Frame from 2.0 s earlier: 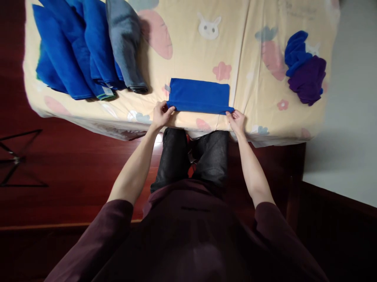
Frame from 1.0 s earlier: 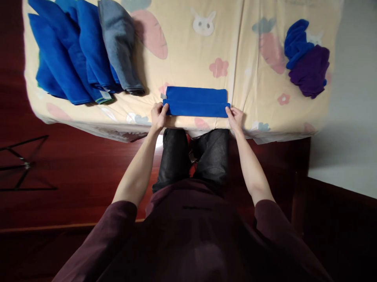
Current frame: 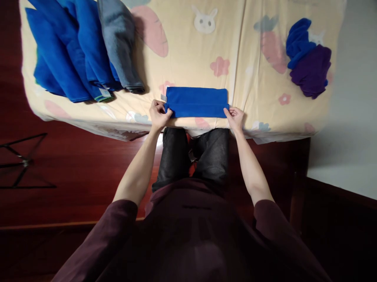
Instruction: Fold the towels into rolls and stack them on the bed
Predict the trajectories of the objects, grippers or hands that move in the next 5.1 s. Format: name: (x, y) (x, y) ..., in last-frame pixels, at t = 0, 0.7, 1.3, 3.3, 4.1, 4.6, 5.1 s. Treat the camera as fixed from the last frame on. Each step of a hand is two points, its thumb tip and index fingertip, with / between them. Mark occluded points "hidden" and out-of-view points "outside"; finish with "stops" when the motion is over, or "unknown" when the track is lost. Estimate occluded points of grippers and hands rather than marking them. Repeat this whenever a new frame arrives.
blue towel: (197, 103) (197, 102) (196, 102) (195, 111) (195, 112) (194, 109) (197, 110)
left hand: (170, 109)/(164, 113) (172, 108)/(173, 108) (179, 117)/(173, 105) unknown
right hand: (223, 107)/(227, 112) (222, 109)/(220, 105) (219, 117)/(219, 105) (223, 109)/(226, 105) (199, 107)/(198, 95) (209, 115)/(207, 103) (208, 118)/(205, 108)

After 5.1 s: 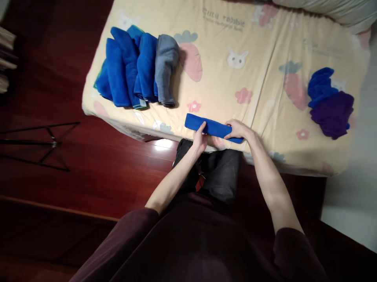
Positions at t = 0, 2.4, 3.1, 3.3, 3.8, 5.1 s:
blue towel: (214, 128) (151, 80) (156, 85) stops
purple towel: (333, 114) (333, 114) (333, 114) (333, 114) (333, 114) (233, 149)
left hand: (207, 120)/(205, 123) (124, 85)/(93, 44) (167, 123)/(172, 115) (176, 130)/(182, 124) (194, 179)/(198, 180) (219, 162)/(218, 161)

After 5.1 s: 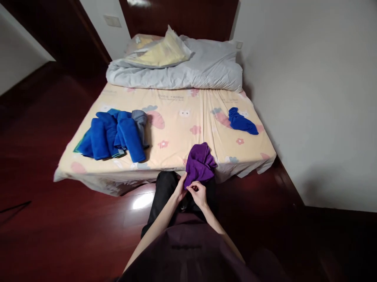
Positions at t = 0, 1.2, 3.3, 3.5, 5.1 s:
purple towel: (200, 164) (199, 191) (247, 189) (232, 181) (169, 200)
left hand: (189, 173)/(190, 175) (189, 204)/(188, 200) (147, 167)/(151, 165) (137, 165)/(140, 163) unknown
right hand: (187, 186)/(188, 189) (202, 189)/(203, 189) unknown

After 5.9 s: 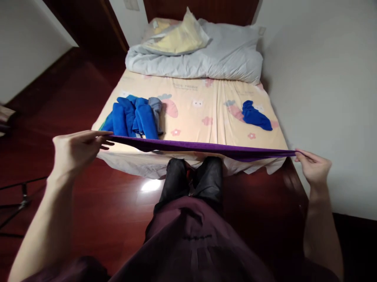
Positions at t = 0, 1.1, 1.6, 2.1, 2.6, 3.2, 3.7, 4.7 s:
purple towel: (200, 148) (214, 100) (208, 124) (206, 126) (205, 132) (207, 126) stops
left hand: (105, 136)/(111, 133) (142, 74)/(142, 77) (163, 137)/(166, 139) (164, 146)/(167, 146) unknown
right hand: (295, 153)/(295, 150) (305, 105)/(305, 99) (259, 143)/(256, 143) (251, 150)/(250, 150) (248, 151)/(246, 151) (192, 137)/(191, 131) (217, 133)/(219, 127) (238, 134)/(241, 129)

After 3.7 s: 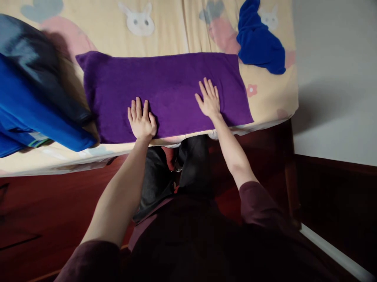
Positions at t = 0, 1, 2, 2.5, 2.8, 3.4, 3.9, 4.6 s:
purple towel: (171, 94) (171, 94) (175, 88) (164, 82) (164, 86) (164, 86) (168, 97) (169, 100)
left hand: (153, 114)/(147, 100) (106, 124)/(98, 113) (85, 64)/(81, 59) (66, 31)/(62, 39) (106, 73)/(99, 62) (142, 111)/(135, 95) stops
right hand: (195, 96)/(198, 81) (231, 88)/(235, 76) (228, 89)/(235, 77) (228, 89)/(234, 74) (229, 88)/(235, 77) (228, 87)/(232, 77) (245, 55)/(243, 52) (235, 48)/(236, 48)

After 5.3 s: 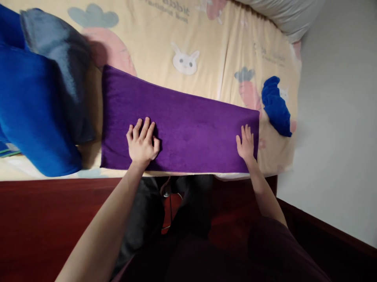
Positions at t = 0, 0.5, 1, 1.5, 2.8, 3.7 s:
purple towel: (187, 131) (187, 131) (187, 131) (187, 131) (187, 131) (196, 128)
left hand: (159, 140)/(157, 122) (158, 138)/(156, 122) (133, 147)/(123, 130) (131, 148)/(119, 130) (177, 127)/(173, 111) (205, 108)/(206, 100)
right hand: (242, 135)/(246, 124) (236, 155)/(241, 144) (238, 153)/(245, 143) (240, 153)/(246, 143) (191, 181)/(186, 178) (195, 169)/(188, 170)

